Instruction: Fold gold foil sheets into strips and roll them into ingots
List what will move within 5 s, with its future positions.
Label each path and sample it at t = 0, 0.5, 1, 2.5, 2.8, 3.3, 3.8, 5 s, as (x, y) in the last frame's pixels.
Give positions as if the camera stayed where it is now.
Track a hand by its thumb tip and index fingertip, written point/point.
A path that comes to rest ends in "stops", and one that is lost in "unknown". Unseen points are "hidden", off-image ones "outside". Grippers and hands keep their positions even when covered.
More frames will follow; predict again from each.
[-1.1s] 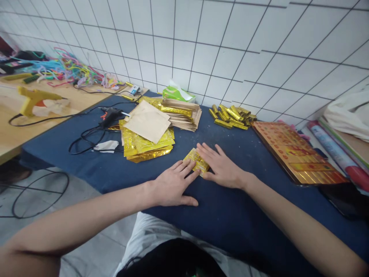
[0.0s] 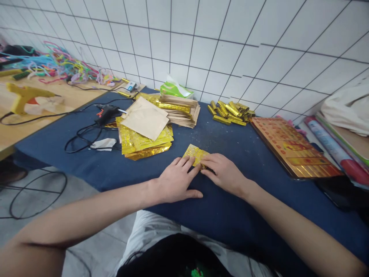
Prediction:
left hand: (202, 196)/(201, 165) (189, 168)/(189, 169) (191, 163)/(189, 167) (190, 161)/(186, 159) (188, 160)/(187, 157) (184, 165)/(188, 164) (185, 166)/(190, 164) (193, 151)/(194, 149)
right hand: (202, 170)/(200, 167) (205, 169)/(204, 172) (203, 168)/(203, 170) (205, 171)/(205, 170) (205, 177)/(204, 169) (206, 170)/(203, 172) (206, 167)/(203, 170) (210, 152)/(206, 154)

